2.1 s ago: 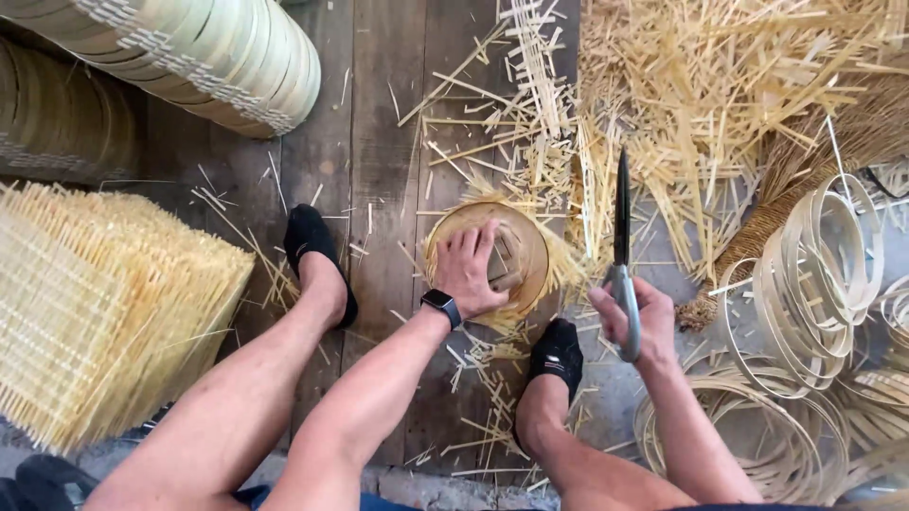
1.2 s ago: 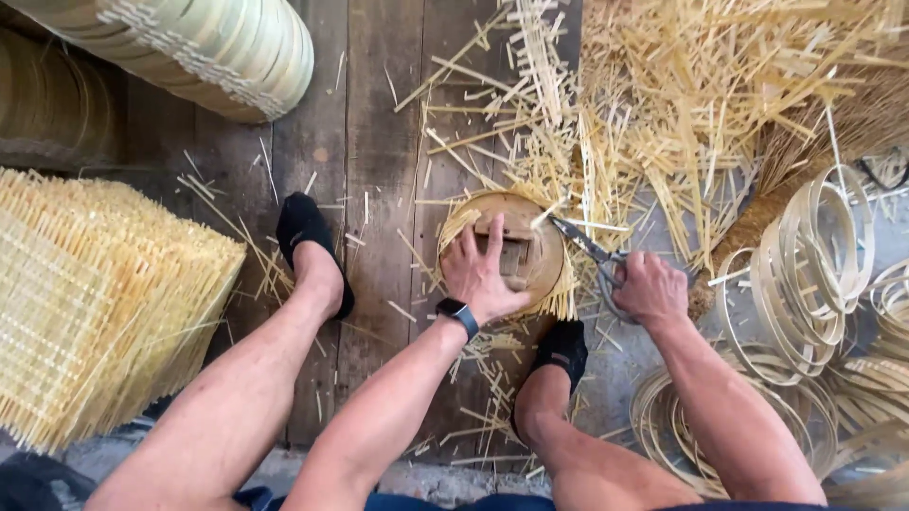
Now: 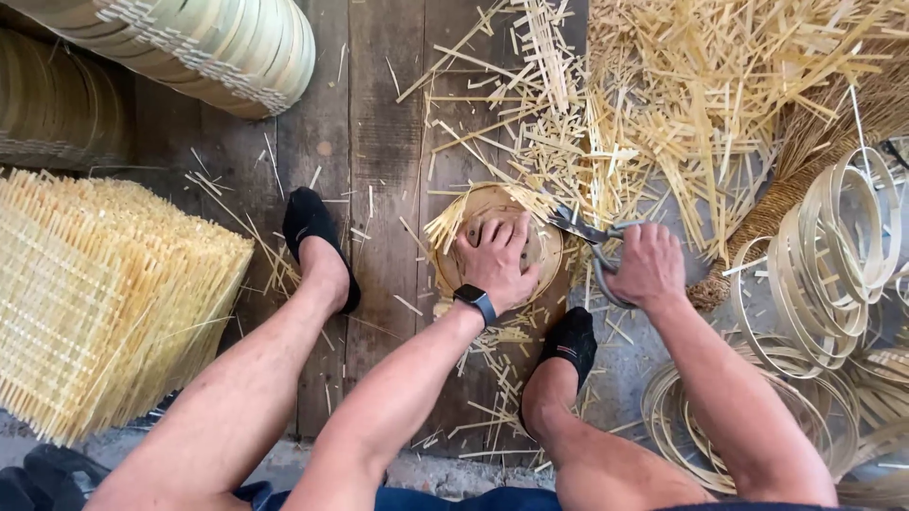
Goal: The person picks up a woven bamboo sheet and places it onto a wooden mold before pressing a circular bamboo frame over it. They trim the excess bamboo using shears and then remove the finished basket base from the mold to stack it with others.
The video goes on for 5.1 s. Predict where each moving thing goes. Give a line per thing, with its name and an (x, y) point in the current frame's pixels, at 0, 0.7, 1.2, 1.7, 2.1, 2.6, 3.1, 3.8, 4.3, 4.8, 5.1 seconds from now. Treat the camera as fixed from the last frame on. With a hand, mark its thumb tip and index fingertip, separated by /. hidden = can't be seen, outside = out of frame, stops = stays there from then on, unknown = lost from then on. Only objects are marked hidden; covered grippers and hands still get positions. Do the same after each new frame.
metal shears: (591, 238) (596, 233) (581, 224) (594, 231) (591, 237) (602, 239) (580, 236) (651, 209) (658, 236) stops
round wooden mold: (500, 244) (509, 249) (505, 241) (505, 248) (503, 252) (503, 251) (506, 255) (506, 262) (519, 266) (521, 269) (518, 274)
round woven basket base: (497, 247) (506, 248) (502, 242) (505, 248) (503, 253) (503, 251) (507, 255) (507, 261) (519, 266) (521, 269) (518, 274)
left hand: (539, 272)/(529, 213) (513, 292)/(548, 252) (537, 256)/(472, 205) (523, 278)/(512, 203) (518, 286)/(521, 209) (540, 280)/(523, 215) (525, 296)/(544, 243) (537, 277)/(544, 258) (536, 203)/(529, 203) (468, 233)/(462, 228) (465, 253)/(457, 247)
right hand: (607, 256)/(634, 241) (613, 254)/(639, 237) (596, 254)/(630, 225) (606, 249)/(630, 225) (605, 254)/(631, 236) (614, 251)/(640, 244) (605, 255)/(633, 232) (623, 242)/(666, 245) (577, 256)/(580, 254) (579, 284)/(584, 280) (579, 282)/(580, 279)

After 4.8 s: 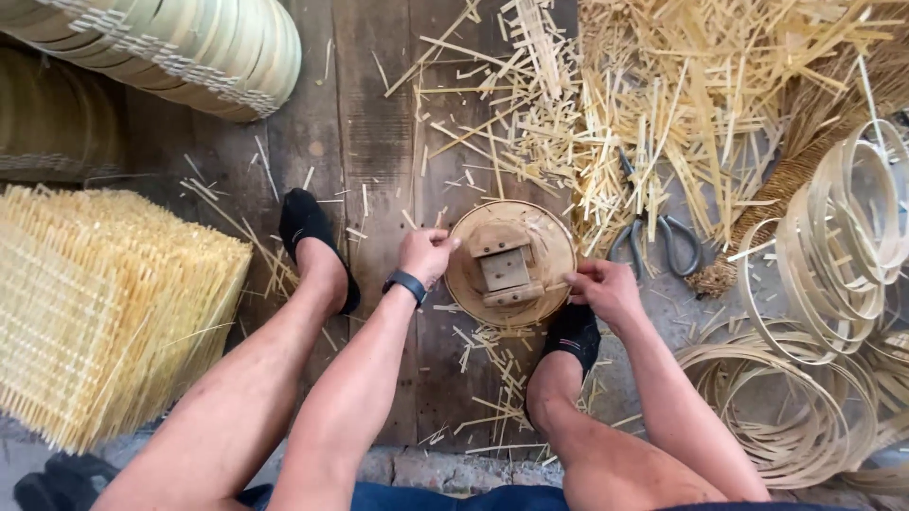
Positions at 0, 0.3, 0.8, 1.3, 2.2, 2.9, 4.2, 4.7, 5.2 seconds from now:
round wooden mold: (508, 263) (506, 268) (495, 238) (521, 234) (569, 265) (541, 259) (505, 222) (505, 222) hidden
round woven basket base: (508, 263) (506, 268) (496, 237) (507, 215) (434, 191) outside hidden hidden hidden
woven bamboo sheet: hidden hidden hidden hidden hidden hidden outside (311, 202) (490, 215)
left hand: (454, 229)/(448, 224) (452, 249)/(444, 243) (454, 264)/(457, 259) (481, 238)/(482, 205) (470, 255)/(475, 234) outside (26, 354)/outside (379, 287)/(376, 265) (429, 219)/(412, 202)
right hand: (566, 275)/(572, 271) (567, 273)/(568, 271) (545, 268)/(541, 270) (514, 251)/(537, 228) (598, 297)/(587, 265) (622, 263)/(586, 246) (572, 284)/(564, 278) (603, 230)/(574, 227) (551, 231)/(563, 220)

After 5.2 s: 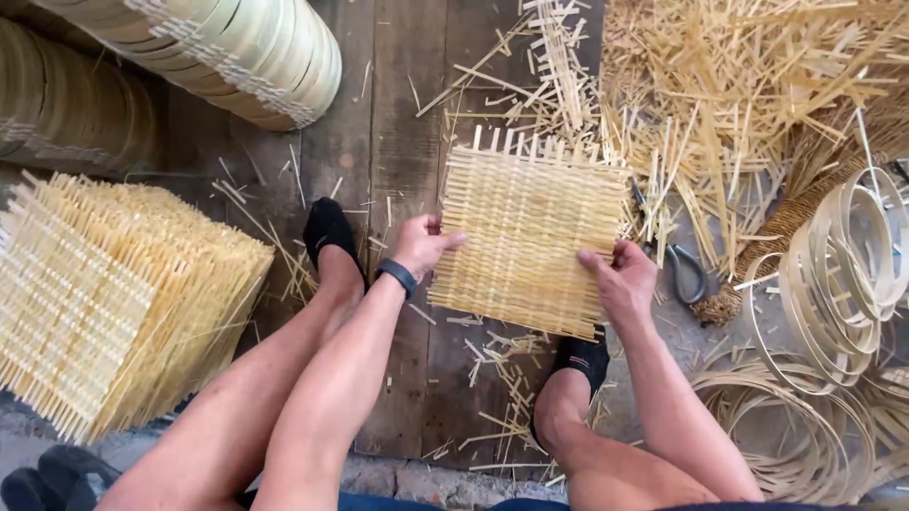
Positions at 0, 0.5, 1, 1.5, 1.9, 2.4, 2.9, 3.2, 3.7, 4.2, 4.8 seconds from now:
circular bamboo frame: hidden hidden outside (569, 289) (559, 328) (541, 250) (532, 289) (520, 248) (517, 237) (517, 248) (515, 245)
left hand: (464, 236)/(448, 219) (461, 239)/(447, 222) (402, 197)/(371, 177) (520, 212)/(533, 217) (539, 191)/(546, 263) (460, 195)/(480, 212) (482, 202)/(474, 226) (447, 194)/(460, 200) (461, 228)/(457, 218) stops
right hand: (582, 255)/(592, 246) (798, 254)/(808, 256) (876, 266)/(872, 263) (592, 272)/(611, 234) (558, 256)/(557, 252) (658, 233)/(626, 244) (626, 248)/(622, 274) (620, 250)/(624, 238) (591, 245)/(602, 236) (591, 251)/(601, 246) (587, 243)/(599, 237)

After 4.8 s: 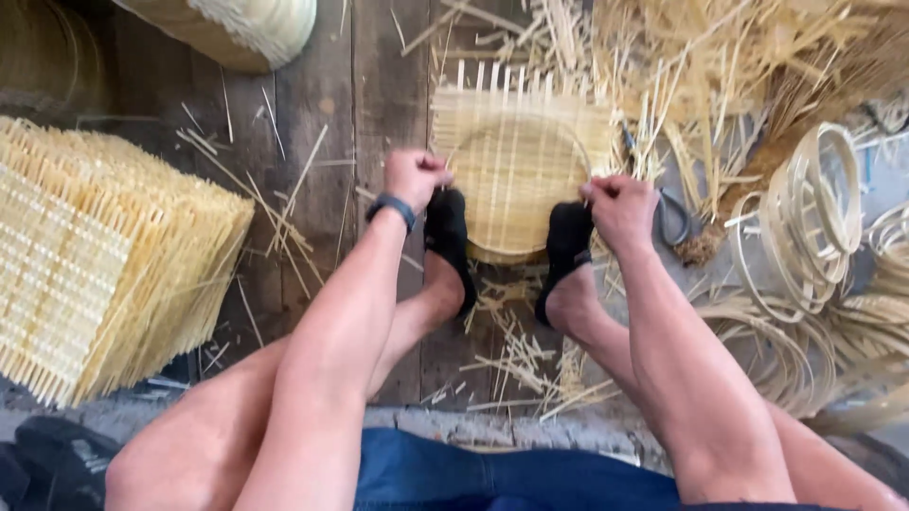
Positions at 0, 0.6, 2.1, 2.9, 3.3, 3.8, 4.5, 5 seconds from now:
metal shears: (668, 213) (668, 213) (636, 220) (625, 278) (607, 246) (580, 181) stops
round wooden mold: hidden hidden (496, 187) (510, 177) (497, 187) (504, 169) (504, 169) (514, 177)
woven bamboo sheet: (520, 173) (553, 143) (501, 183) (515, 173) (500, 190) (503, 167) (503, 167) (511, 179)
circular bamboo frame: (518, 186) (546, 145) (496, 187) (510, 177) (494, 188) (504, 169) (504, 169) (511, 177)
left hand: (448, 170)/(444, 163) (531, 92)/(539, 95) (590, 271)/(605, 259) (530, 222)/(524, 144) (515, 243)/(517, 153) (640, 224)/(657, 222) (602, 258)/(611, 247) (551, 206)/(507, 159)
right hand: (583, 185)/(594, 178) (493, 222)/(490, 178) (624, 263)/(633, 256) (605, 304)/(613, 311) (594, 263)/(624, 258) (615, 219)/(630, 210) (608, 205)/(629, 201) (602, 216)/(630, 201)

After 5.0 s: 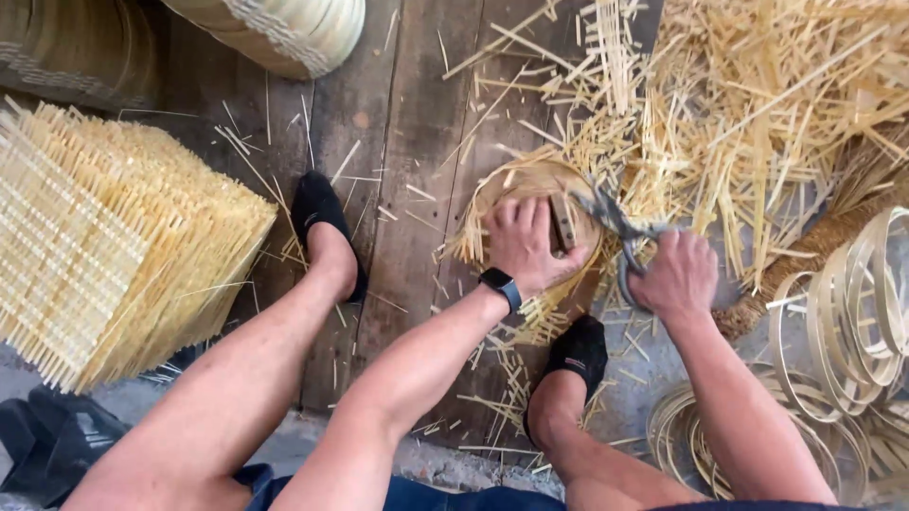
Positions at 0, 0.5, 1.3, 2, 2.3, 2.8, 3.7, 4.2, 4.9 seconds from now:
metal shears: (622, 230) (634, 240) (645, 236) (639, 239) (651, 239) (647, 232) (663, 235) (707, 242) (810, 163)
round wooden mold: (543, 223) (539, 233) (546, 240) (553, 239) (550, 240) (551, 237) (555, 237) (562, 235) (601, 232)
left hand: (580, 252)/(540, 197) (567, 262)/(581, 214) (552, 283)/(585, 241) (553, 264)/(536, 188) (536, 265)/(558, 189) (532, 272)/(580, 198) (528, 293)/(570, 234) (520, 280)/(569, 244) (520, 168)/(505, 149)
right hand: (635, 265)/(668, 254) (642, 264)/(669, 250) (660, 258)/(682, 249) (648, 264)/(677, 239) (645, 256)/(676, 246) (644, 248)/(671, 237) (647, 248)/(678, 241) (670, 269)/(689, 280) (754, 191)/(811, 203)

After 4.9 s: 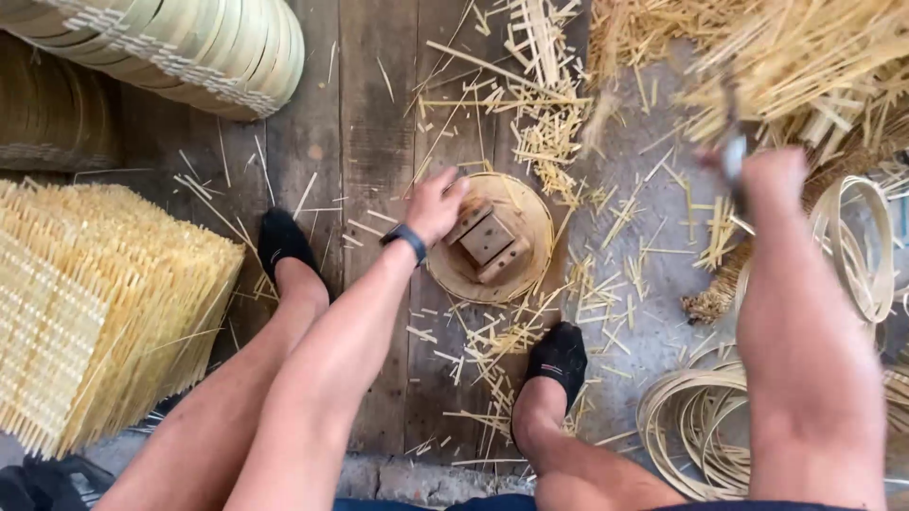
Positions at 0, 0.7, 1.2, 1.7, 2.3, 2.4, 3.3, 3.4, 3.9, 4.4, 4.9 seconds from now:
metal shears: (734, 146) (622, 216) stops
round wooden mold: (489, 238) (489, 238) (500, 276) (495, 258) (457, 294) (465, 288) (622, 272) (625, 272) (647, 278) (652, 275) (673, 229)
woven bamboo sheet: (489, 238) (516, 257) (510, 259) (509, 241) (488, 254) (491, 252) (444, 223) (445, 226) outside outside hidden
circular bamboo frame: (489, 238) (516, 257) (510, 259) (509, 241) (488, 254) (491, 252) (444, 223) (445, 226) outside outside hidden
left hand: (468, 182)/(454, 165) (518, 183)/(512, 174) (456, 242)/(446, 239) (464, 275)/(467, 265) (448, 224)/(458, 219) (451, 221)/(460, 214) (477, 278)/(458, 255) (503, 271)/(491, 241) outside outside (369, 273)/(380, 249)
right hand: (706, 174)/(763, 179) (572, 250)/(573, 251) (568, 273)/(568, 273) (550, 278)/(553, 277) (490, 301)/(536, 231) (507, 300)/(545, 234) (610, 275)/(684, 244) (610, 277)/(686, 245) (622, 279)/(705, 244) (629, 279)/(708, 250) (711, 243)/(692, 203)

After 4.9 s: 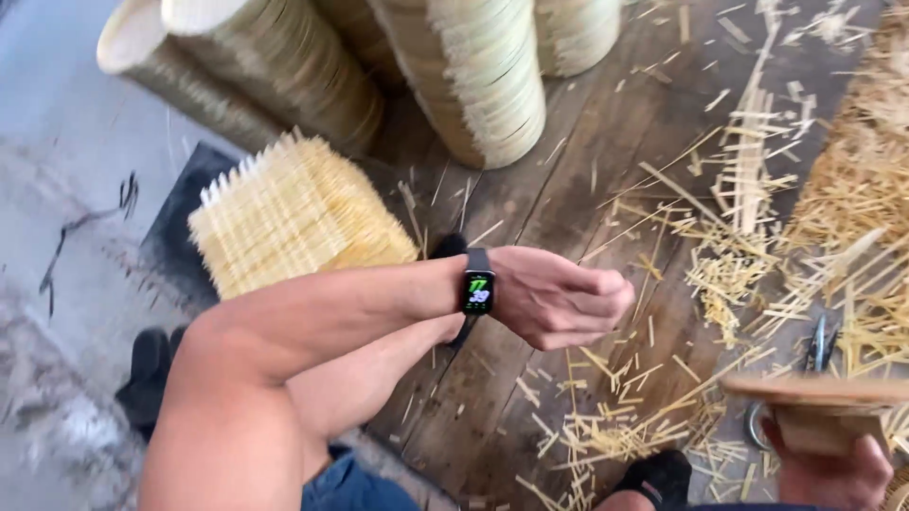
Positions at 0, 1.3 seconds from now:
round wooden mold: (821, 405) (634, 317)
woven bamboo sheet: (277, 220) (446, 166)
left hand: (582, 308)/(598, 295) (387, 250)/(385, 247)
right hand: (850, 439)/(833, 398) (702, 388)/(667, 405)

